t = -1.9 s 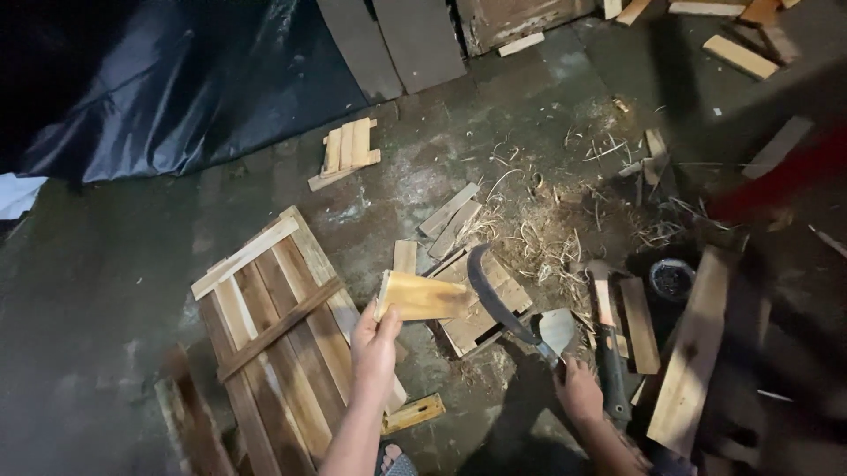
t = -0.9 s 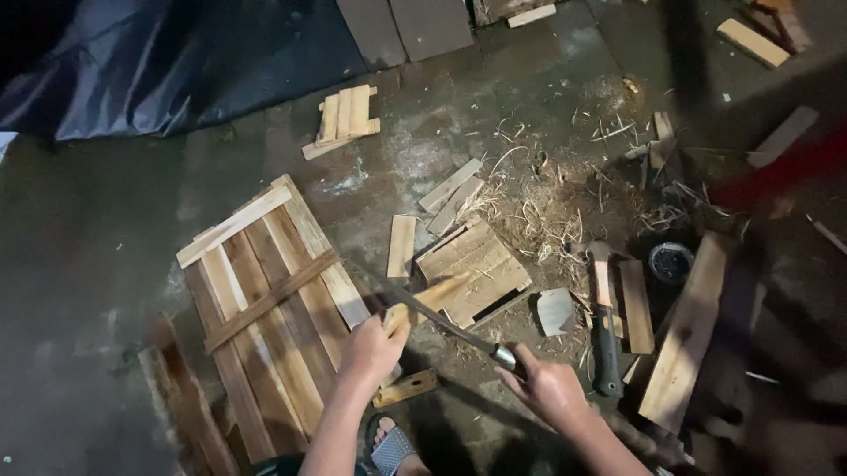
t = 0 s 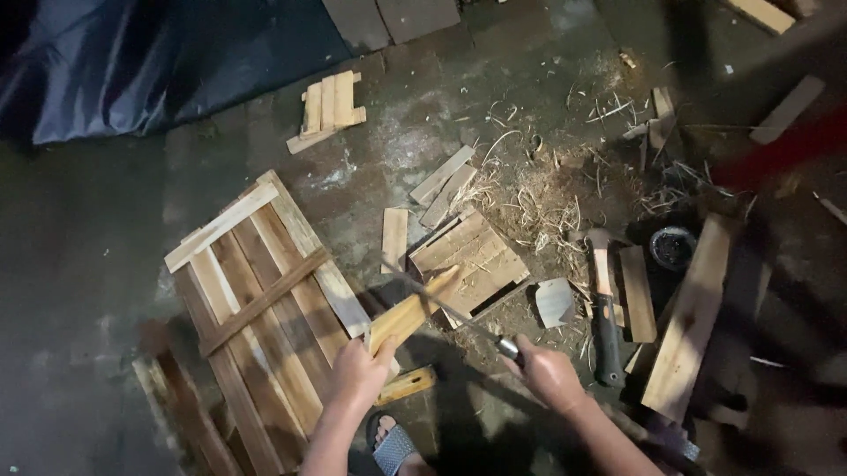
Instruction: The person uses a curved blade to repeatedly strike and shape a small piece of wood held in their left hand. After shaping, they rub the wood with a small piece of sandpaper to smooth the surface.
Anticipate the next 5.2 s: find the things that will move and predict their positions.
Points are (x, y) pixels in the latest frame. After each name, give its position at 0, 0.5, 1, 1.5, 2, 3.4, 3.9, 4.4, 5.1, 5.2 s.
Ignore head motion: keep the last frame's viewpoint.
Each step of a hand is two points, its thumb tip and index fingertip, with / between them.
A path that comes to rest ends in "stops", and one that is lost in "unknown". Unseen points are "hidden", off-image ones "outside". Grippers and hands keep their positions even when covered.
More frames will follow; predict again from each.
small wooden slat: (410, 311) (413, 308) (415, 310) (416, 319) (433, 324) stops
curved sickle blade with long handle: (492, 338) (492, 333) (503, 330) (517, 326) (513, 340) (513, 370) (515, 366) (517, 347) (511, 346) (505, 356)
left hand: (391, 337)/(383, 355) (391, 337)/(389, 362) (394, 340)/(389, 363) (401, 347)/(394, 372) (411, 358)/(410, 331) (420, 361)/(412, 360) (414, 365)/(418, 344) (412, 368)/(416, 337) stops
right hand: (504, 356)/(516, 356) (508, 349)/(517, 348) (526, 350)/(529, 349) (532, 351)/(541, 336) (531, 360)/(544, 356) (531, 387)/(539, 376) (534, 384)/(545, 373) (532, 370)/(546, 356) (532, 358)/(539, 358) (524, 370)/(533, 360)

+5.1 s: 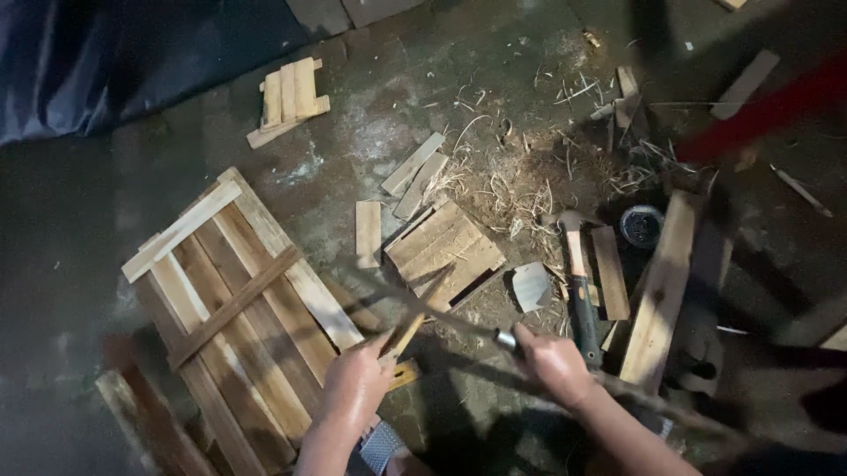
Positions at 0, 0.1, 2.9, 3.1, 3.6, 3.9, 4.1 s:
small wooden slat: (414, 317) (414, 315) (387, 316) (331, 284) (363, 257) (370, 259) (373, 261)
curved sickle blade with long handle: (488, 333) (483, 343) (560, 277) (573, 235) (631, 241) (600, 282) (567, 282)
left hand: (387, 360)/(387, 328) (387, 361)/(387, 335) (277, 276)/(280, 267) (269, 296)/(256, 264) (343, 253)/(323, 250) (352, 257)/(344, 253) (349, 258)/(343, 254)
right hand: (510, 343)/(516, 343) (502, 355)/(511, 345) (500, 361)/(500, 353) (523, 299)/(522, 286) (522, 311)/(525, 305) (510, 316)/(519, 315) (500, 319)/(504, 321)

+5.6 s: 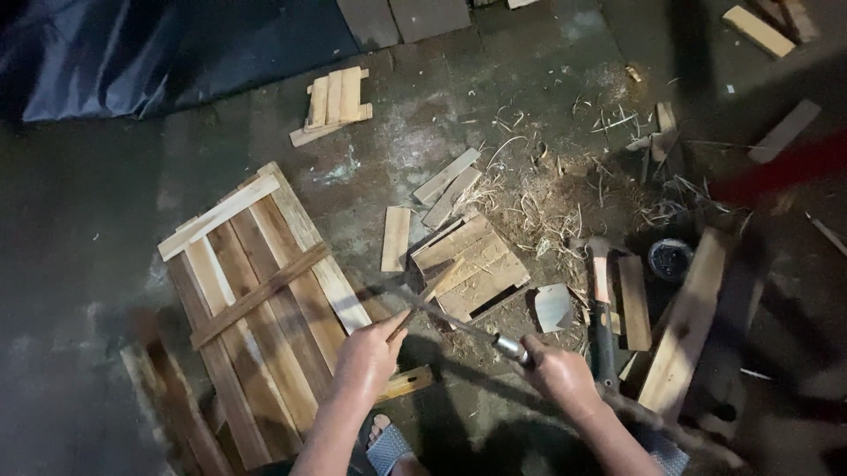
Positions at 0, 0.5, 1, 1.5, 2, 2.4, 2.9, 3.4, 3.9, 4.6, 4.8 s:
small wooden slat: (425, 296) (425, 299) (420, 302) (418, 297) (415, 293) (413, 294) (409, 294) (398, 292) (391, 282) stops
curved sickle blade with long handle: (488, 338) (485, 341) (495, 328) (494, 317) (485, 311) (485, 307) (485, 303) (471, 299) (455, 298) (478, 291) (459, 298)
left hand: (405, 334)/(405, 315) (401, 339)/(406, 316) (401, 337)/(405, 313) (391, 331)/(392, 311) (387, 329)/(387, 311) (387, 328)/(388, 311) (382, 325)/(381, 309) (373, 315)/(370, 308) (355, 305)/(343, 336) (356, 306)/(349, 338) (357, 306)/(350, 339)
right hand: (515, 360)/(524, 351) (522, 356)/(522, 351) (514, 351)/(525, 347) (513, 344)/(521, 344) (500, 336)/(510, 336) (508, 332)/(513, 333) (509, 326)/(513, 328) (486, 322)/(497, 323) (467, 317)/(481, 318) (484, 310)/(498, 303) (476, 315)/(485, 307)

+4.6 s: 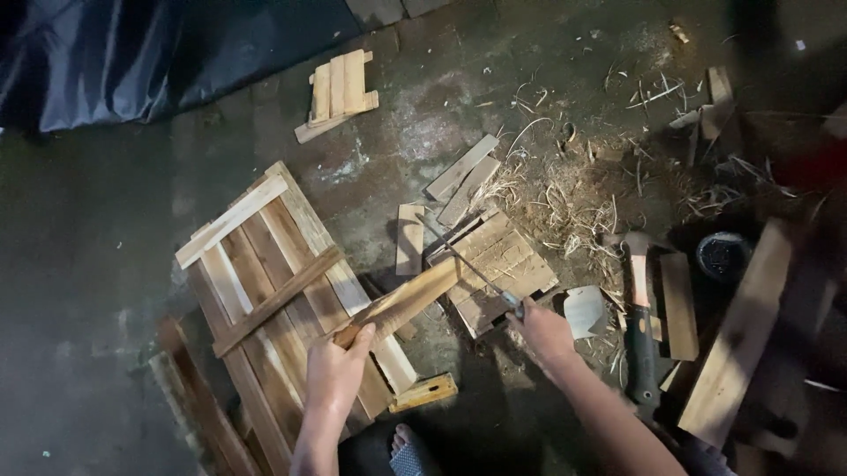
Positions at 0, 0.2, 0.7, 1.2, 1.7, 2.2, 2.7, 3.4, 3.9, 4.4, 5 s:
small wooden slat: (400, 304) (401, 301) (401, 301) (402, 301) (405, 302) (404, 305) (415, 311) (437, 319) stops
curved sickle blade with long handle: (502, 294) (481, 301) (485, 299) (489, 297) (497, 299) (501, 299) (493, 302) (525, 301) stops
left hand: (368, 327)/(361, 365) (369, 327)/(362, 367) (371, 328)/(354, 367) (369, 329)/(366, 366) (371, 327)/(365, 362) (374, 328)/(367, 364) (387, 340)/(382, 326) (411, 372)/(418, 337) (403, 366)/(408, 331) stops
right hand: (508, 315)/(523, 305) (499, 321)/(509, 310) (501, 321)/(514, 317) (505, 320)/(519, 316) (506, 320)/(522, 322) (511, 321)/(527, 323) (509, 323)/(523, 321) (552, 327)/(551, 318) (535, 323)/(547, 322) (523, 324)/(537, 324) (528, 319)/(538, 318)

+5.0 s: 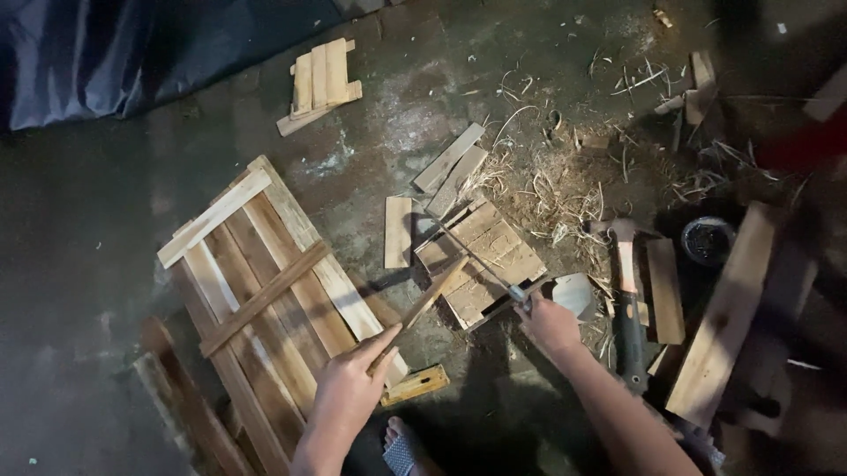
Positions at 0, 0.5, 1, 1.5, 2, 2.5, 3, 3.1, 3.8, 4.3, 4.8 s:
small wooden slat: (420, 308) (403, 299) (393, 318) (351, 293) (364, 317) (418, 335) (436, 353) (434, 354) (420, 344) (423, 348) (426, 350)
curved sickle blade with long handle: (510, 287) (529, 282) (711, 301) (689, 287) stops
piece of sandpaper: (573, 294) (573, 294) (573, 294) (573, 294) (573, 294) (573, 294) (584, 306) (589, 301) (473, 315) (490, 322) (462, 322)
small wooden crate: (480, 263) (480, 263) (480, 263) (480, 263) (484, 263) (493, 292) stops
left hand: (394, 355)/(395, 321) (374, 335)/(369, 306) (314, 363)/(330, 316) (267, 467)/(291, 411) (279, 387)/(298, 326) (348, 359)/(361, 326) (378, 356)/(392, 330) (371, 350)/(396, 328) (344, 334)/(357, 307) (354, 331)/(359, 306) (363, 338)/(368, 305)
right hand: (518, 308)/(528, 306) (540, 308)/(546, 304) (705, 305)/(718, 310) (496, 320)/(501, 306) (500, 323)/(493, 306) (524, 336)/(520, 338) (582, 324)/(584, 320) (579, 315)/(579, 313) (472, 336)/(459, 317) (486, 344)/(465, 321) (462, 345)/(435, 323)

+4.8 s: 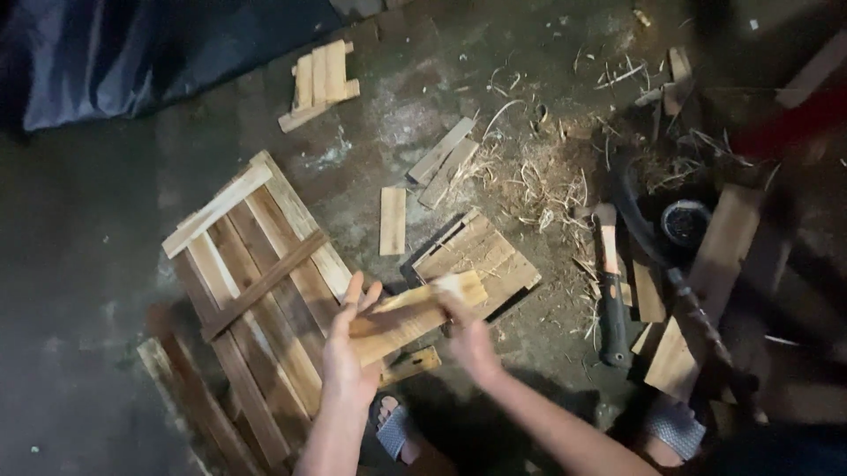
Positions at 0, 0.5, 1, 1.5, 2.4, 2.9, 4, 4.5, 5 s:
small wooden slat: (414, 316) (429, 306) (428, 300) (425, 302) (423, 303) (416, 315) (426, 313) (435, 328) (416, 322)
piece of sandpaper: (447, 287) (410, 280) (387, 300) (383, 315) (378, 309) (409, 275) (428, 301) (474, 263) (409, 309)
left hand: (355, 302)/(361, 276) (339, 299)/(366, 278) (337, 292)/(356, 270) (335, 290)/(351, 267) (337, 291)/(355, 268) (352, 291)/(373, 268) (429, 334)/(423, 313) (393, 318)/(391, 318) (346, 302)/(383, 291)
right hand: (451, 318)/(425, 297) (420, 324)/(399, 307) (418, 349)/(386, 325) (415, 351)/(385, 336) (424, 348)/(384, 331) (446, 324)/(410, 291) (447, 309)/(437, 303) (492, 289)/(484, 241) (420, 336)/(409, 303)

